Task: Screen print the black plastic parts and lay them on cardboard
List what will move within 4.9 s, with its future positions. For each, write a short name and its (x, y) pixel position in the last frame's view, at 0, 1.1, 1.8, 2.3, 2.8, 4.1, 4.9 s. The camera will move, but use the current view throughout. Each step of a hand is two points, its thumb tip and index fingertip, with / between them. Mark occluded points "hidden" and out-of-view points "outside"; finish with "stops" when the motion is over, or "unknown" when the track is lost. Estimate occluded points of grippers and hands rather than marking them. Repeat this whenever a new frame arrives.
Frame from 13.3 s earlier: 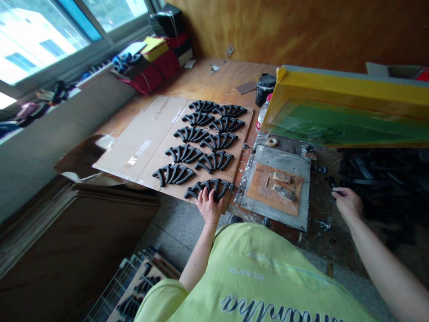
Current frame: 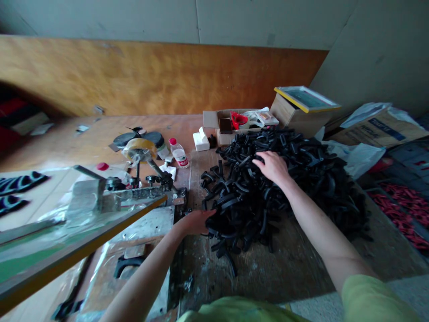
yellow-edged printing screen frame: (70, 240) (70, 240) (70, 240) (70, 240) (70, 240) (37, 318) (111, 272)
ink squeegee: (86, 197) (86, 197) (86, 197) (86, 197) (86, 197) (86, 197) (90, 259)
bunch of black plastic parts: (240, 201) (241, 187) (234, 203) (230, 224) (216, 250) hidden hidden
left hand: (205, 232)/(218, 214) (238, 176)/(238, 169) unknown
right hand: (253, 160)/(256, 156) (250, 165)/(259, 155) (236, 181)/(239, 172) (236, 200)/(239, 188) (250, 201)/(254, 188) (162, 231)/(174, 213) (114, 260)/(124, 252)

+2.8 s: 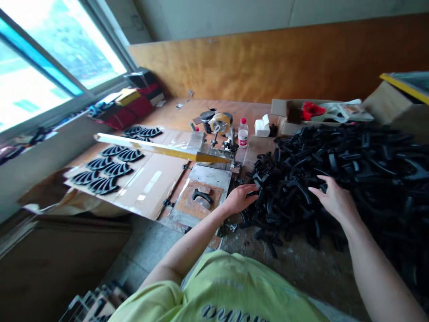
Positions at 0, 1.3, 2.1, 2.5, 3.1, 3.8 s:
yellow-edged printing screen frame: (173, 149) (187, 191) (203, 195) (203, 195) (204, 194) (203, 170)
ink squeegee: (196, 141) (196, 141) (194, 179) (193, 179) (190, 181) (194, 144)
bunch of black plastic parts: (282, 197) (201, 188) stops
left hand: (257, 197)/(259, 190) (143, 176)/(158, 179) (171, 200)/(178, 194) (171, 200)/(178, 194) (170, 200)/(178, 194) (126, 155)/(152, 157)
right hand: (308, 187)/(316, 179) (231, 179)/(239, 172) (196, 187)/(201, 186) (194, 186)/(195, 185) (195, 197)/(193, 197) (214, 181)/(221, 183)

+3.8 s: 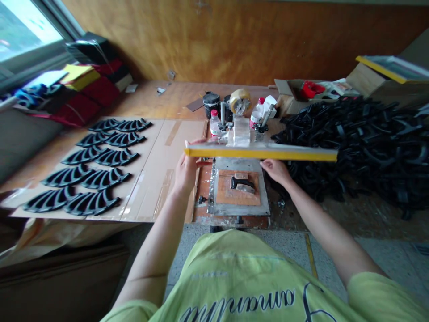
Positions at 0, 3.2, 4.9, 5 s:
yellow-edged printing screen frame: (255, 152) (255, 125) stops
curved black plastic handle: (243, 183) (230, 188) stops
clear bottle with red cap: (214, 124) (214, 124) (199, 172) (208, 182)
white tissue: hidden (283, 147) (253, 184) (252, 186)
left hand: (189, 142)/(206, 143) (234, 193)/(227, 193) (202, 190)/(199, 179) (205, 193)/(203, 181)
right hand: (261, 162)/(264, 164) (287, 143)/(290, 142) (258, 180)/(257, 181) (257, 181)/(255, 182)

